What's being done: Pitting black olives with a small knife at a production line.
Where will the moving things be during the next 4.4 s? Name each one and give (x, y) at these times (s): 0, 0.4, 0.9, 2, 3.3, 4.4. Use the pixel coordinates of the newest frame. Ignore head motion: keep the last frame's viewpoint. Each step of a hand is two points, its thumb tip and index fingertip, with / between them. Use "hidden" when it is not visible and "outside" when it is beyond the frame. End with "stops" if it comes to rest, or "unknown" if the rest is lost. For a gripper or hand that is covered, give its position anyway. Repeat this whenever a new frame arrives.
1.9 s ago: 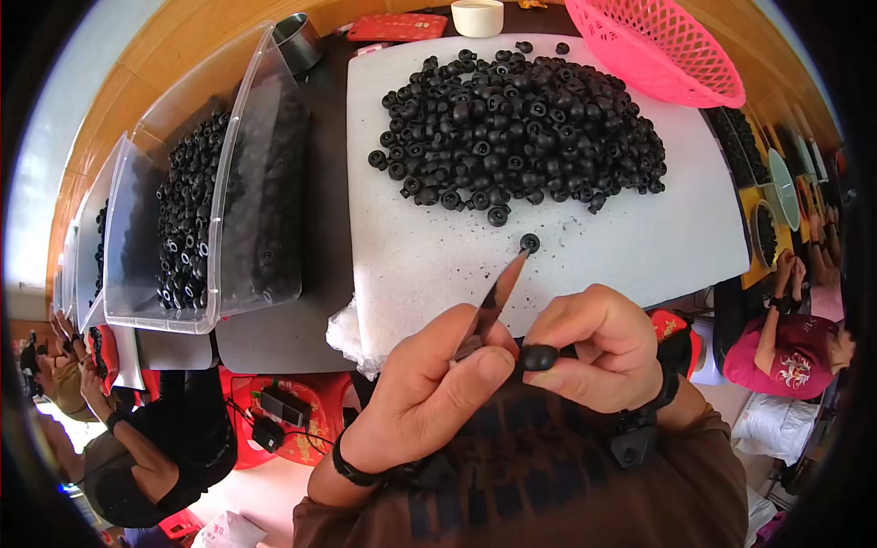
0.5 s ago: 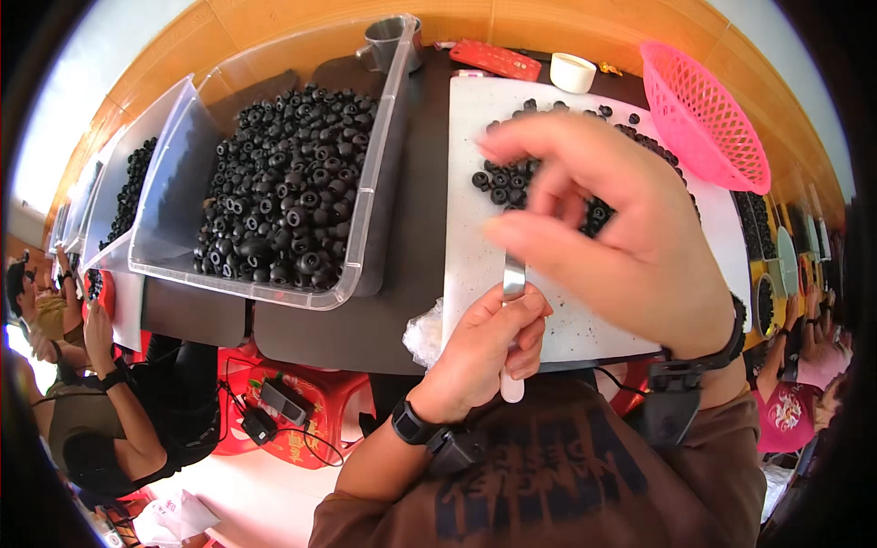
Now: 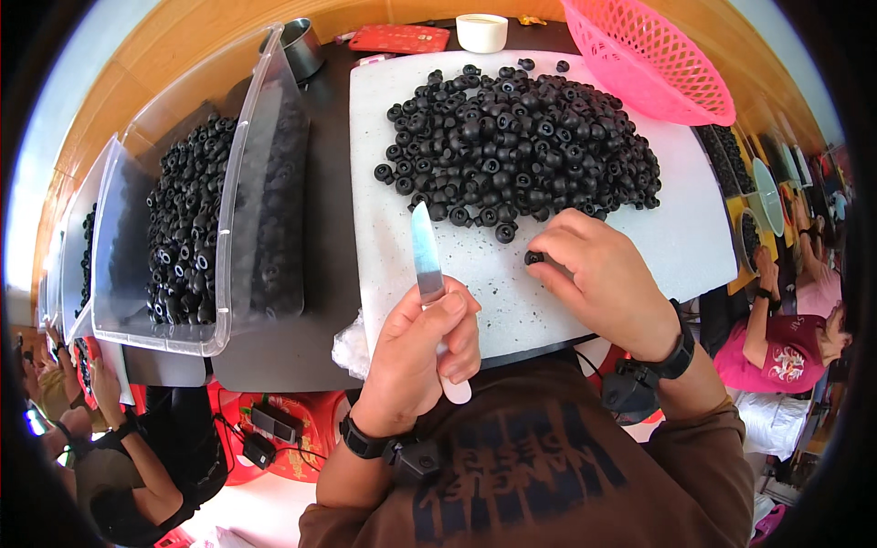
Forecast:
small knife with pale pink handle: (433, 297) (436, 303) (440, 303) (538, 363) (508, 336) (409, 298)
black olive: (534, 258) (519, 279) (529, 295) (558, 333) (556, 359) (368, 194)
left hand: (454, 294)/(469, 306) (456, 298)/(469, 307) (461, 302)/(476, 314) (527, 357)/(522, 341) (537, 369)/(522, 361) (426, 283)/(447, 300)
right hand: (548, 271)/(545, 250) (535, 288)/(524, 275) (531, 313)/(529, 283) (564, 348)/(555, 318) (566, 372)/(556, 338) (378, 226)/(354, 188)

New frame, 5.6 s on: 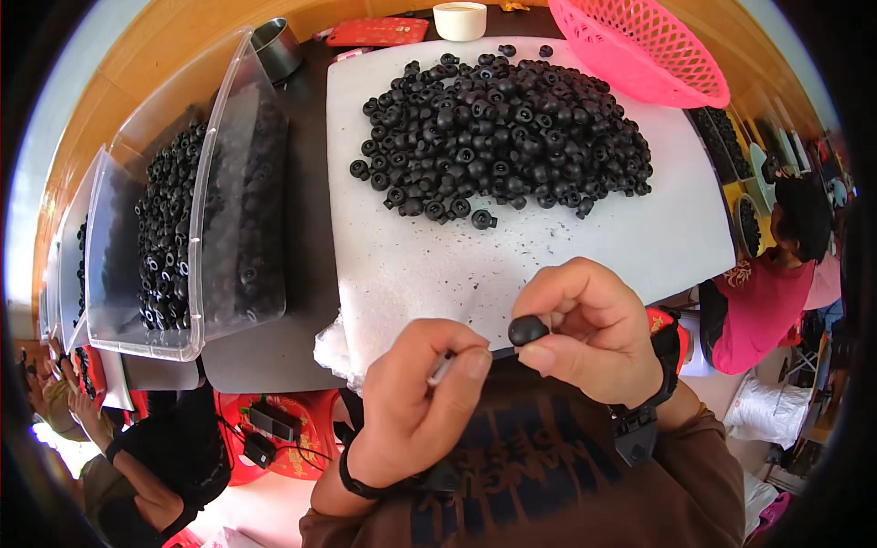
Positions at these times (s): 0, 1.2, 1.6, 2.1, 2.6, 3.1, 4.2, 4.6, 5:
small knife with pale pink handle: (444, 366) (487, 322) (472, 338) (453, 354) (426, 317) (401, 347) (385, 306) (382, 301) (478, 359)
black olive: (528, 330) (539, 423) (531, 365) (515, 374) (500, 335) hidden hidden hidden hidden
black olive: hidden hidden hidden hidden hidden hidden (529, 275) (576, 318) (632, 374)
left hand: (473, 353)/(466, 347) (473, 335)/(470, 321) (492, 357)/(483, 358) (481, 367)/(492, 372) (451, 323)/(465, 338) (403, 296)/(418, 301) (396, 279)/(405, 292) (384, 269)/(398, 282) (510, 357)/(510, 360)
right hand: (531, 353)/(526, 310) (533, 435)/(515, 405) (541, 385)/(532, 348) (523, 392)/(515, 358) (502, 357)/(501, 316) (232, 311)/(217, 212) (528, 286)/(535, 272) (541, 322)/(529, 303) (635, 386)/(626, 358)

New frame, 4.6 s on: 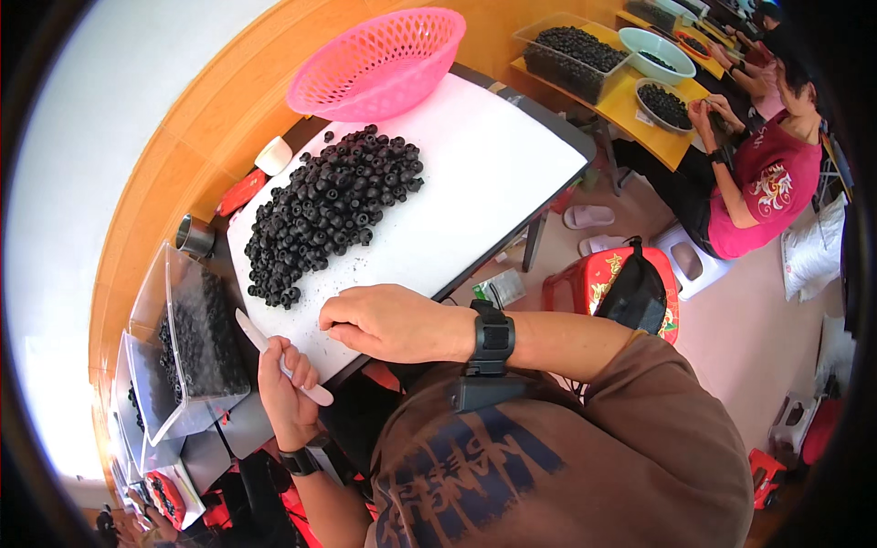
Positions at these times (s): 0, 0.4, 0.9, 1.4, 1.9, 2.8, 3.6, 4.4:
small knife with pale pink handle: (278, 359) (288, 366) (352, 400) (355, 374) (353, 329) (282, 322) (247, 372) (253, 353)
black olive: (339, 320) (345, 342) (331, 385) (340, 342) (344, 291) (307, 317) hidden hidden
left hand: (272, 341)/(283, 345) (309, 360)/(316, 363) (358, 410)/(350, 403) (354, 370)/(331, 360) (357, 324)/(334, 310) (283, 329)/(298, 332) (245, 354)/(258, 354) (257, 341)/(266, 346)
right hand: (339, 333)/(335, 324) (350, 349)/(334, 332) (356, 387)/(328, 372) (353, 343)/(339, 326) (355, 305)/(343, 280) (315, 327)/(304, 305) (143, 350)/(134, 305) (401, 286)/(394, 279)

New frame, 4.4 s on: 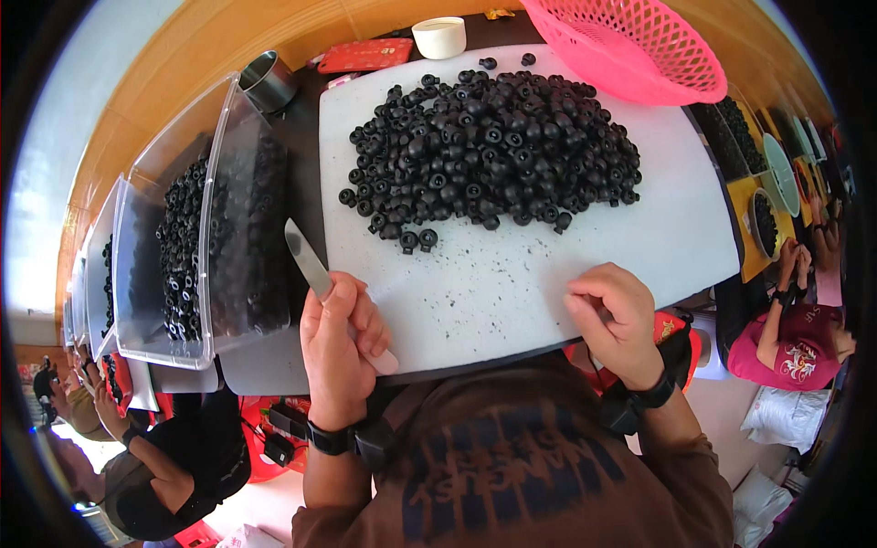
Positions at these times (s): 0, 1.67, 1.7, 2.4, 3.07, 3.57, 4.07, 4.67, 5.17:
small knife with pale pink handle: (330, 297) (333, 284) (334, 284) (343, 285) stops
left hand: (343, 282)/(354, 292) (341, 260)/(355, 264) (342, 260)/(355, 264) (352, 262)/(366, 267) (364, 264)/(374, 269) (370, 268)/(375, 269) (370, 272)/(377, 275) (364, 272)/(371, 280) (361, 277)/(370, 280)
right hand: (575, 299)/(575, 289) (530, 319)/(528, 298) (531, 320)/(528, 300) (430, 398)/(456, 388) (449, 377)/(451, 365) (464, 378)/(466, 365) unknown

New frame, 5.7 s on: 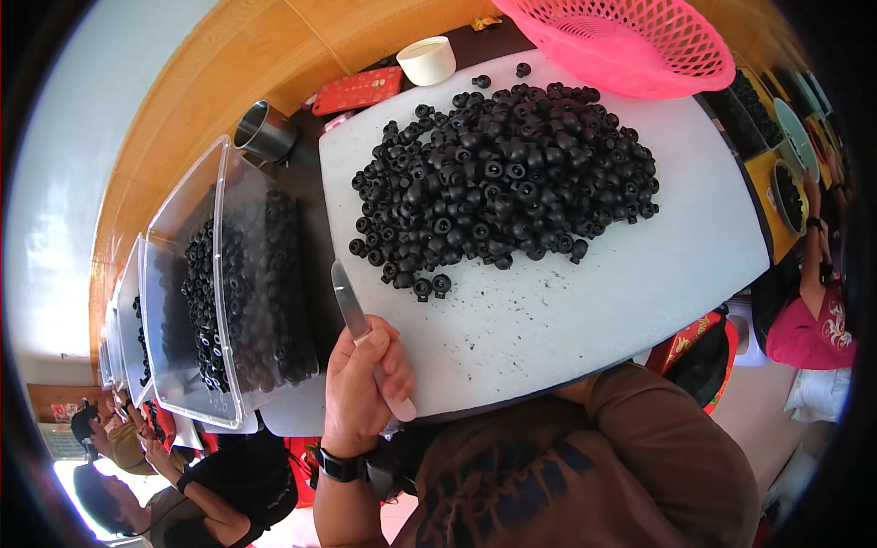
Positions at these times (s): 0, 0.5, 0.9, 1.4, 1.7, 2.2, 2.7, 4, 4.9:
small knife with pale pink handle: (364, 341) (365, 349) (371, 355) (377, 353) (370, 350) (369, 348) (380, 337) (323, 244) (365, 210)
left hand: (378, 330)/(389, 333) (382, 348)/(391, 348) (386, 363)/(398, 365) (390, 358)/(401, 365) (383, 358)/(396, 359) (384, 350)/(394, 345) (395, 333)/(407, 335) (325, 210)/(347, 215) (369, 194)/(391, 193)
right hand: (502, 346)/(497, 335) (501, 331)/(497, 320) (501, 320)/(496, 309) (510, 300)/(504, 286) (522, 304)/(516, 288) (549, 314)/(542, 295) (569, 336)/(560, 313) (508, 481)/(497, 475) (586, 263)/(579, 242)

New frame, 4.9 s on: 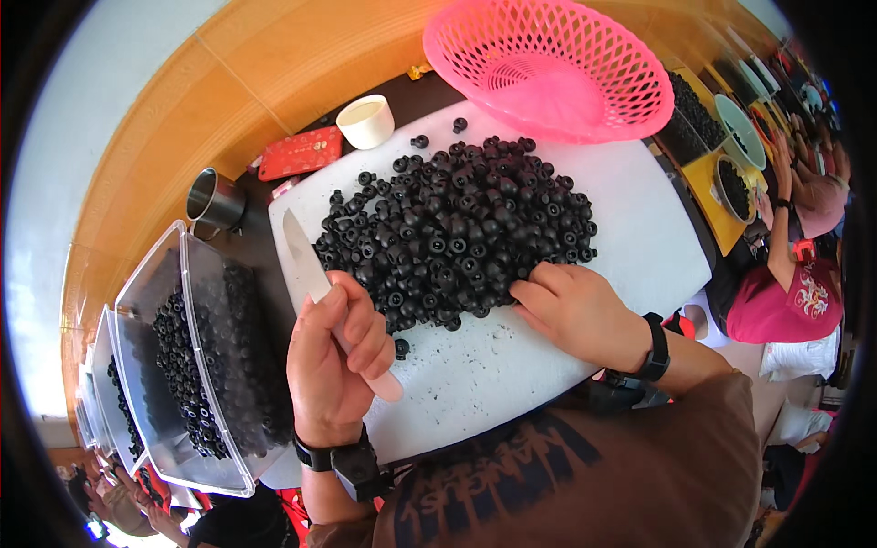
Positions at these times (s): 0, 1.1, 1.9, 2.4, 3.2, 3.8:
small knife with pale pink handle: (329, 304) (334, 324) (400, 322) (401, 319) (403, 314) (358, 277)
black olive: hidden (370, 258) (385, 280) (390, 280) (392, 275) (404, 299)
left hand: (330, 288)/(350, 286) (358, 302)/(344, 282) (399, 296)/(367, 272) (401, 296)/(369, 272) (393, 293)/(379, 274) (362, 285)/(349, 269)
right hand: (531, 308)/(522, 292) (386, 269)/(359, 236) (408, 314)/(372, 262) (403, 304)/(377, 268) (407, 316)/(388, 263) (413, 338)/(394, 291)

